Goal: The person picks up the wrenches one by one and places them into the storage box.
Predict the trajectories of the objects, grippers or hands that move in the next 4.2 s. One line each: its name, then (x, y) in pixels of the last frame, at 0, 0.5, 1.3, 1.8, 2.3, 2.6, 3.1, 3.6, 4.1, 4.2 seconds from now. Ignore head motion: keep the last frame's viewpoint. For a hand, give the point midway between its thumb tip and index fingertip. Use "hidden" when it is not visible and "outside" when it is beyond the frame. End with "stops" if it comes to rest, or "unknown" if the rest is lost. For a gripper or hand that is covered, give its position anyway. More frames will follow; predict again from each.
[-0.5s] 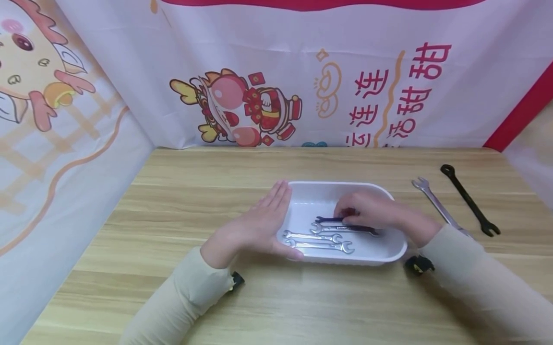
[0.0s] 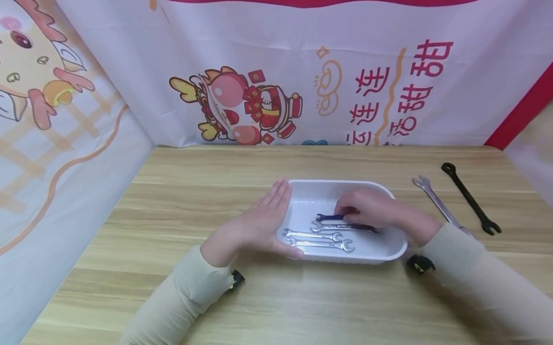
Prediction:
right hand: (334, 219) (334, 220) (337, 221) (336, 219) (341, 214) (349, 203) (369, 186) (389, 174) (409, 170) (411, 171)

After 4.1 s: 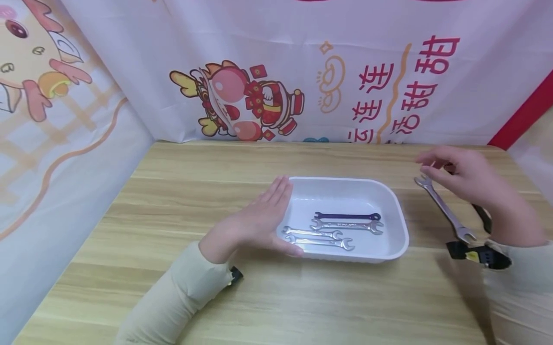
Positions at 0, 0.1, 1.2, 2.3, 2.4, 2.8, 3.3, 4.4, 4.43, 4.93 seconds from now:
right hand: (413, 169) (415, 170) (431, 192) (432, 204) (430, 204) (429, 204) (430, 207) (430, 205) stops

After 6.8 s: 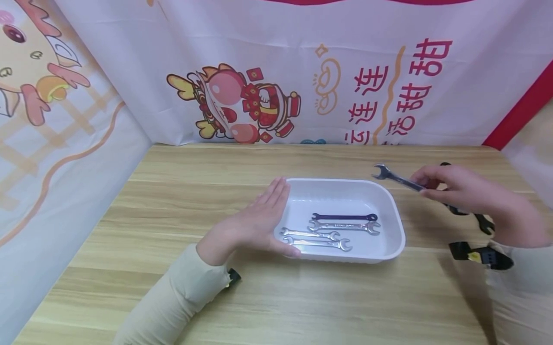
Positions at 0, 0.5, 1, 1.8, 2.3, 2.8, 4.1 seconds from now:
large silver open-ended wrench: (421, 189) (405, 193) (386, 198) (363, 198) (346, 202) (341, 204) (338, 212)
right hand: (408, 192) (394, 197) (376, 202) (353, 201) (337, 204) (332, 207) (330, 213)

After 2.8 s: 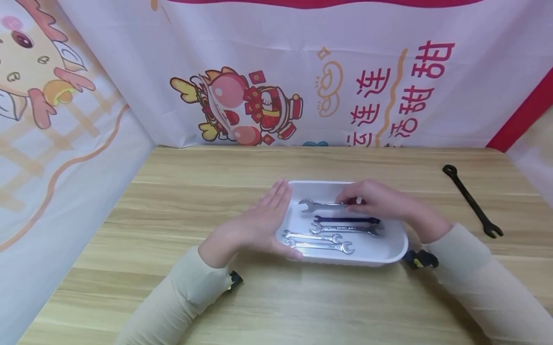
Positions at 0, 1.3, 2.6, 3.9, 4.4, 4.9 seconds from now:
right hand: (334, 209) (333, 215) (350, 204) (362, 197) (375, 190) (386, 185)

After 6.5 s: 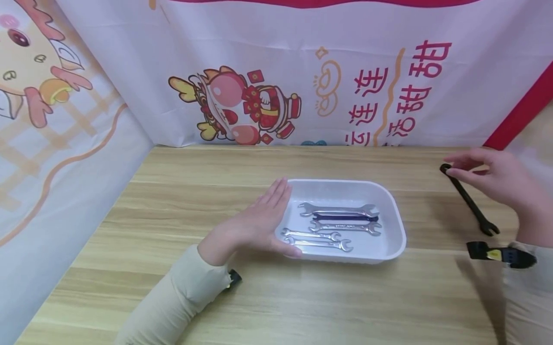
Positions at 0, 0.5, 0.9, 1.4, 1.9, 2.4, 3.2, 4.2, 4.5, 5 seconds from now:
right hand: (438, 167) (454, 172) (462, 182) (461, 191) (455, 195) (455, 192) (453, 197) stops

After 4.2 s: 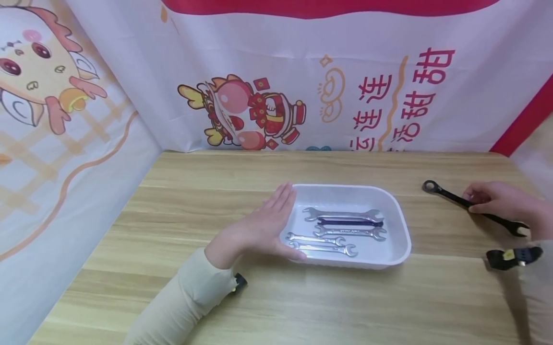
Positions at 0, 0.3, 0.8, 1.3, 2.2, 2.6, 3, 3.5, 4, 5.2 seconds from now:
large black combination wrench: (474, 208) (476, 209) (475, 204) (469, 197) (450, 190) (444, 185) (431, 186) (416, 188) (398, 195) (358, 221)
right hand: (461, 205) (461, 206) (460, 202) (454, 195) (434, 189) (429, 188) (415, 188) (398, 190) (382, 197) (346, 225)

